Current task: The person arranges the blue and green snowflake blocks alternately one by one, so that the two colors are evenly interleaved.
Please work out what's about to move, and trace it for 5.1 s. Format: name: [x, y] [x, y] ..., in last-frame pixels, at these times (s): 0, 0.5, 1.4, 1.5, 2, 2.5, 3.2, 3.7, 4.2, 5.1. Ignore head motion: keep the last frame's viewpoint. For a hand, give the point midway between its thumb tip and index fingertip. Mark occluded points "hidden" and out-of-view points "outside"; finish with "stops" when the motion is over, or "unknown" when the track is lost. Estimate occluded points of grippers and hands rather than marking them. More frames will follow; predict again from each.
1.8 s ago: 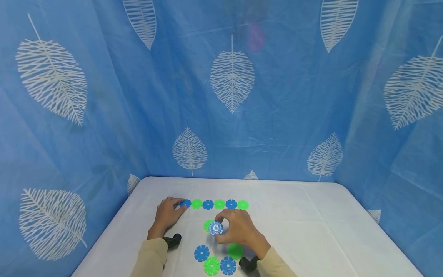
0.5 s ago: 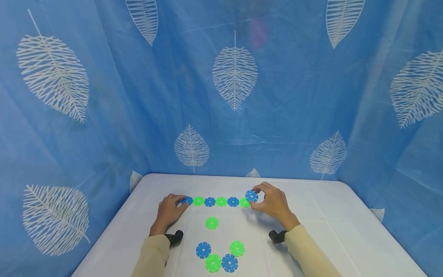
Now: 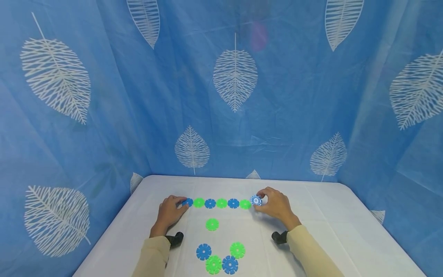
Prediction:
right hand: [258, 203] [259, 204] [259, 206] [258, 206] [259, 205] [262, 198] [257, 191] [248, 207] [242, 226] [237, 249]

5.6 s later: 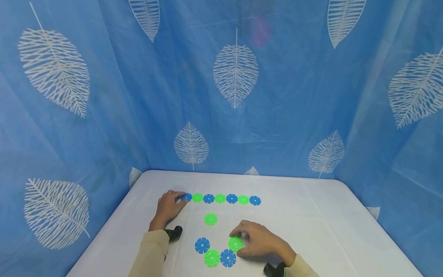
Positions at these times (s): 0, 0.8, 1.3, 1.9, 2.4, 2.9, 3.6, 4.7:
green snowflake block: [235, 244] [235, 244] [236, 244] [236, 245] [239, 241] [242, 233] [258, 207] [265, 191]
right hand: [235, 247] [236, 246] [236, 247] [236, 248] [240, 244] [243, 235] [259, 209] [267, 193]

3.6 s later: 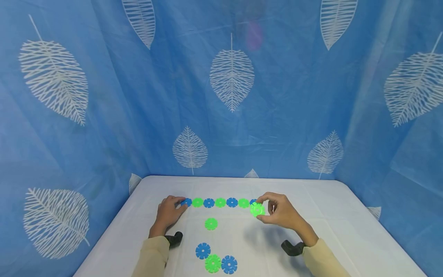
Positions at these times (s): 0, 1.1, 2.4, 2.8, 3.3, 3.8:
green snowflake block: [258, 209] [264, 193] [267, 201] stops
right hand: [258, 212] [266, 195] [269, 202] stops

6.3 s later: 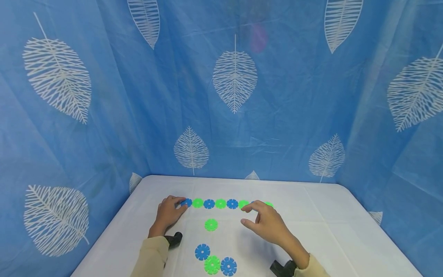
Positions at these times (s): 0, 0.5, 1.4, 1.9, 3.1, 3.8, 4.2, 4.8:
right hand: [243, 218] [236, 230] [230, 249] [230, 258] [230, 267] stops

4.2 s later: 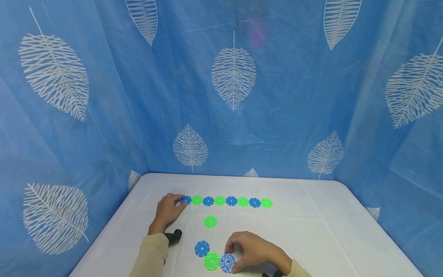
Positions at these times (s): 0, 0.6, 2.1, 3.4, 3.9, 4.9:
blue snowflake block: [228, 263] [226, 266] [229, 267] [233, 259] [242, 241] [266, 203]
right hand: [230, 264] [229, 266] [225, 269] [231, 261] [242, 244] [268, 206]

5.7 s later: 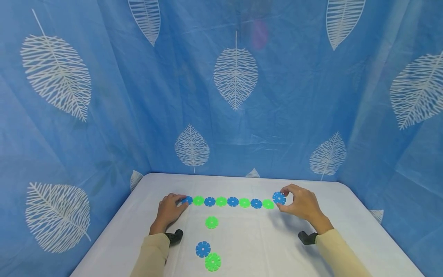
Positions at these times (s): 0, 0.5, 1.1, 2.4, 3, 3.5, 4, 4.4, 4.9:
right hand: [282, 201] [283, 200] [282, 205] [282, 208] [277, 201] [267, 194] [255, 195] [240, 197] [219, 207]

